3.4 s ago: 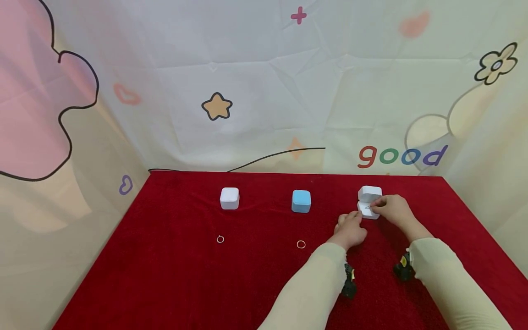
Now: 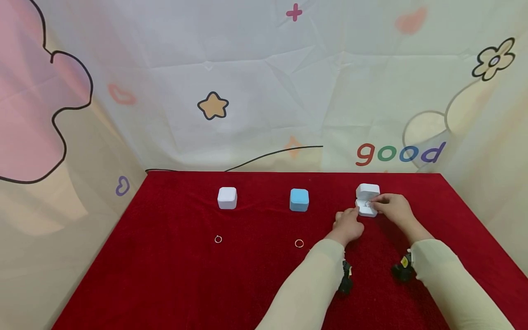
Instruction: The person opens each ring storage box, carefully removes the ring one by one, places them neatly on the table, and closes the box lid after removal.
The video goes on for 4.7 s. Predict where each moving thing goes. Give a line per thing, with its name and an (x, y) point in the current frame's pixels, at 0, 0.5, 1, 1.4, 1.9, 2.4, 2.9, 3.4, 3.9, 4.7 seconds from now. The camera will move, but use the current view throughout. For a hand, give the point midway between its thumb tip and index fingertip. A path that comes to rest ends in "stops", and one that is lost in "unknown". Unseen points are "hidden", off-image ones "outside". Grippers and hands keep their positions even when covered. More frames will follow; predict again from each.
silver ring: (368, 204) (369, 204) (370, 206) (372, 208) (374, 217) (374, 225) (376, 232) (377, 239) (379, 245) (382, 250)
right hand: (367, 201) (368, 201) (369, 202) (372, 205) (373, 213) (373, 220) (374, 226) (375, 233) (377, 239) (379, 244)

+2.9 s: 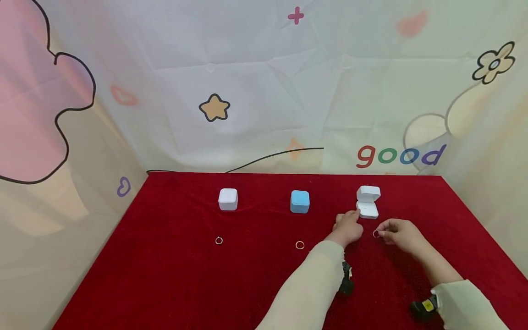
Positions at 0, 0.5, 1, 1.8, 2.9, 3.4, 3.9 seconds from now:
silver ring: (376, 234) (378, 241) (380, 247) (383, 252) stops
right hand: (375, 228) (376, 235) (378, 241) stops

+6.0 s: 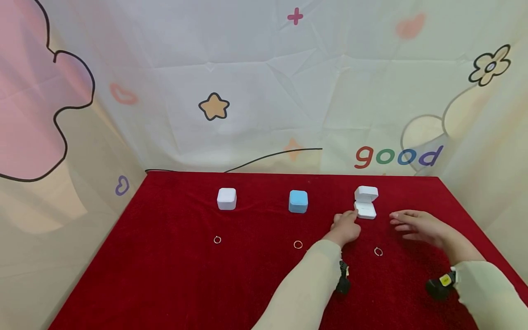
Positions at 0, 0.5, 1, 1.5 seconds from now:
right hand: (387, 213) (384, 195) (376, 189) (370, 189)

